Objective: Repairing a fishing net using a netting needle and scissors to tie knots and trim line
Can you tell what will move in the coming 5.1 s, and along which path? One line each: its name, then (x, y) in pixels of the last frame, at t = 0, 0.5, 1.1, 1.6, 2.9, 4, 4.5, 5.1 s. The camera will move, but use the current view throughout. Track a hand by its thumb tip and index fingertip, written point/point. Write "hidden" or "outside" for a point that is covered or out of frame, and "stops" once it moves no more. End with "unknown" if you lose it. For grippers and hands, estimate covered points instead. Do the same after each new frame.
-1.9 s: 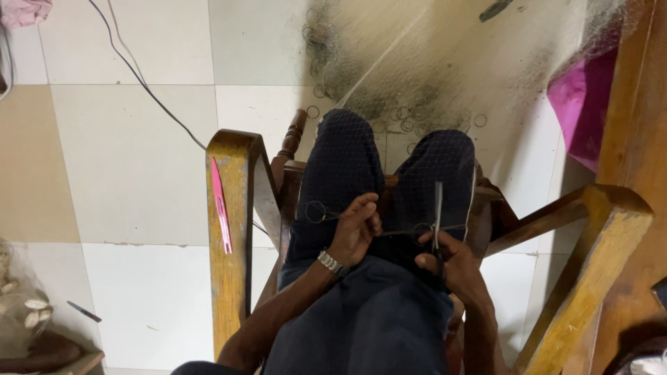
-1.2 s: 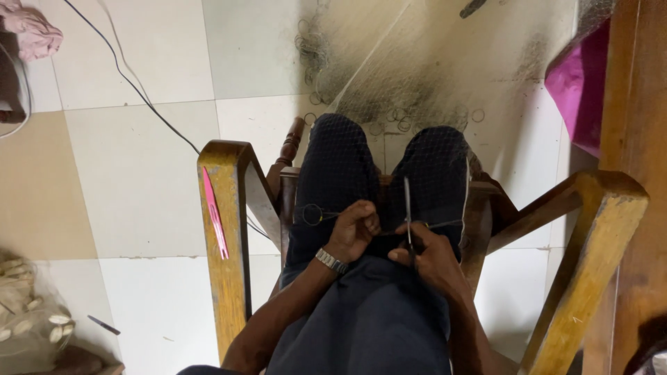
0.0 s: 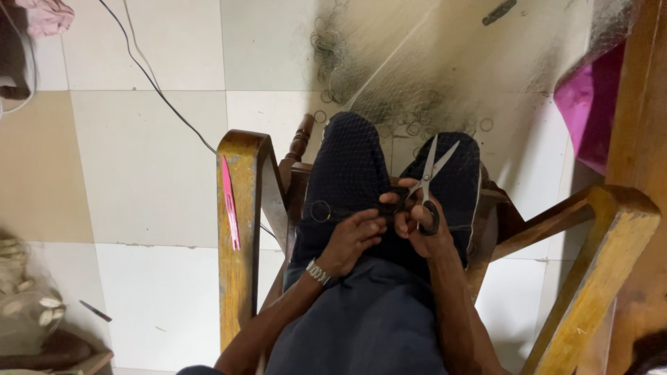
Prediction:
black-handled scissors: (426, 185) (425, 187) (421, 189) (422, 189) (390, 224) (438, 255) (418, 253) (407, 240)
left hand: (378, 225)/(377, 215) (385, 204)/(390, 191) (369, 201)/(371, 200) (382, 201)/(381, 200) (377, 198)/(377, 197) (386, 194)/(394, 185) (390, 190)/(396, 191) (384, 193)/(386, 192)
right hand: (413, 206)/(400, 182) (410, 212)/(402, 184) (404, 210)/(399, 183) (403, 212)/(399, 183) (380, 258)/(381, 244) (423, 283)/(422, 268) (406, 283)/(405, 266) (399, 264)/(392, 256)

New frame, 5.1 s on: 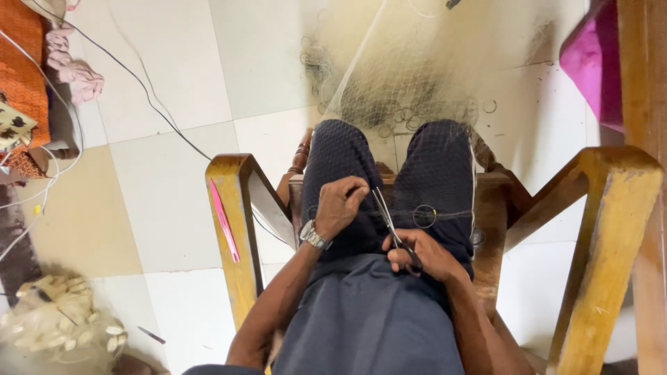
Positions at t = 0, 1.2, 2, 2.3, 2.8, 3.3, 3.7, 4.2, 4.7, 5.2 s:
black-handled scissors: (393, 231) (391, 227) (624, 243) (628, 249) (632, 242) (625, 228) (628, 229) (617, 234) stops
pink netting needle: (225, 221) (225, 221) (225, 221) (225, 221) (225, 221) (225, 221) (221, 216) (205, 219) (382, 215) (393, 175)
left hand: (367, 189)/(369, 188) (362, 200)/(361, 202) (330, 202)/(331, 198) (336, 232)/(338, 229) unknown
right hand: (386, 256)/(382, 250) (386, 257)/(387, 245) (565, 259)/(637, 256) (594, 277)/(638, 269) (610, 270)/(637, 245) (607, 252)/(620, 236) (626, 255)/(650, 245) (473, 230)/(472, 214) (364, 220)/(352, 202) (403, 156)/(386, 152)

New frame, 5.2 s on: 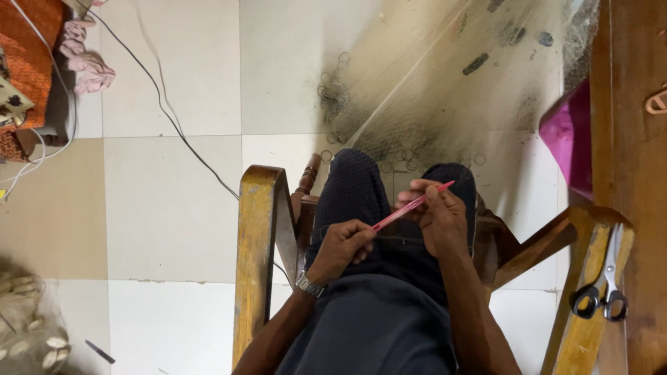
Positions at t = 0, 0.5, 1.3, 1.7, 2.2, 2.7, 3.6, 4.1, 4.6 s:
pink netting needle: (413, 205) (417, 199) (396, 225) (417, 216) (425, 220) (432, 226) (392, 233) (397, 238) (401, 233)
left hand: (372, 233)/(375, 237) (352, 223)/(356, 226) (360, 224)/(362, 230) (332, 217)/(337, 220) (366, 222)/(370, 215) (362, 213)/(364, 216) (353, 191)/(356, 197) (359, 192)/(360, 198) (362, 196)/(363, 204)
right hand: (431, 189)/(415, 184) (436, 182)/(421, 174) (372, 228)/(368, 226) (392, 220)/(389, 219) (399, 214)/(396, 213) (412, 211)/(406, 211) (394, 245)/(384, 242) (399, 251)/(396, 247) (405, 246)/(396, 238)

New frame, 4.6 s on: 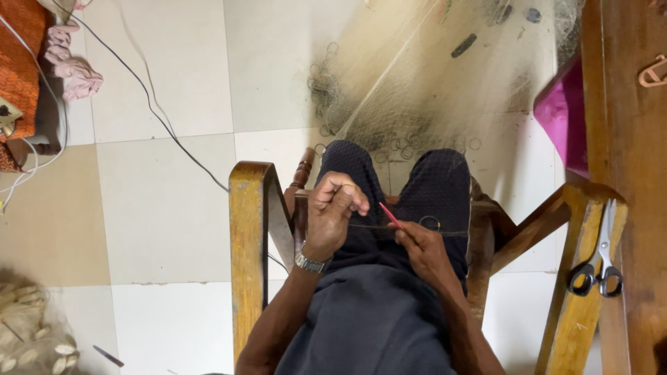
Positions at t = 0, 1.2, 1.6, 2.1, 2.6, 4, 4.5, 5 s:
pink netting needle: (395, 221) (415, 229) (393, 234) (410, 223) (411, 232) (410, 230) (490, 214) (517, 215)
left hand: (350, 184)/(352, 192) (359, 197)/(357, 201) (367, 196)/(368, 202) (354, 198)/(354, 205) (367, 180)/(366, 182) (364, 194)/(364, 197) (349, 211)/(347, 213) (367, 259)/(366, 259)
right hand: (399, 234)/(389, 226) (408, 238)/(410, 247) (400, 245)/(394, 234) (414, 232)/(406, 234) (414, 241)/(407, 242) (414, 236)/(417, 250) (483, 208)/(475, 212) (511, 218)/(515, 204)

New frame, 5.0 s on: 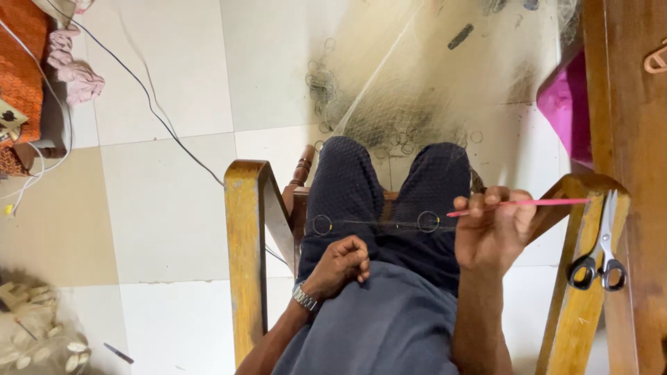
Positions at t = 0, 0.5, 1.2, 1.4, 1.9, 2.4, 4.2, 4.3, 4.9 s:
pink netting needle: (517, 205) (512, 209) (461, 222) (443, 215) (430, 208) (414, 205) (332, 226) (293, 255) (256, 175)
left hand: (366, 253)/(366, 253) (341, 223)/(340, 222) (387, 200)/(389, 200) (376, 202)/(377, 205) (368, 205)/(369, 207) (389, 203)/(392, 205) (389, 215)/(393, 219) (391, 211)/(396, 218) (396, 206)/(400, 207)
right hand: (510, 208)/(514, 194) (502, 208)/(497, 199) (465, 232)/(458, 221) (448, 226)/(444, 220) (441, 214)/(438, 209) (427, 210)/(424, 206) (370, 215)/(373, 201) (334, 223)/(332, 218) (279, 175)/(265, 174)

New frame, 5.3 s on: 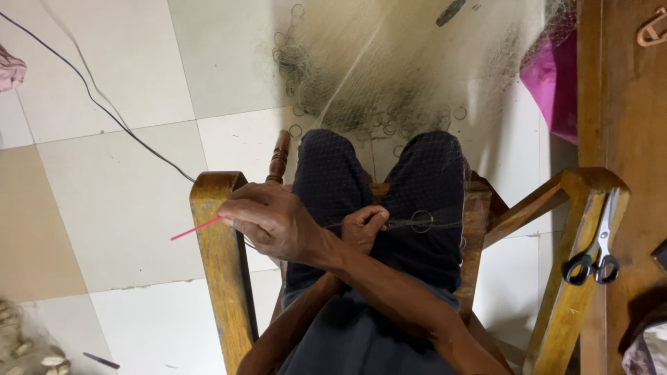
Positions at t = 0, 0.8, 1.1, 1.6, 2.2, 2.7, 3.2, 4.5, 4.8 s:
pink netting needle: (203, 225) (193, 243) (190, 270) (431, 179) (404, 237) (399, 230) (385, 209) (207, 268) (202, 264)
left hand: (387, 212)/(388, 211) (387, 215)/(391, 217) (384, 215)/(389, 216) (385, 220)/(387, 222) (389, 221)/(389, 223) (388, 223)/(389, 225) (388, 222)/(393, 220) (386, 225)/(390, 227) (388, 227)/(391, 229)
right hand: (226, 214)/(213, 210) (219, 229)/(200, 226) (217, 246)/(201, 252) (439, 188)/(435, 184) (411, 247)/(409, 239) (407, 239)/(403, 233) (392, 219)/(392, 211) (222, 266)/(205, 259) (219, 261)/(200, 255)

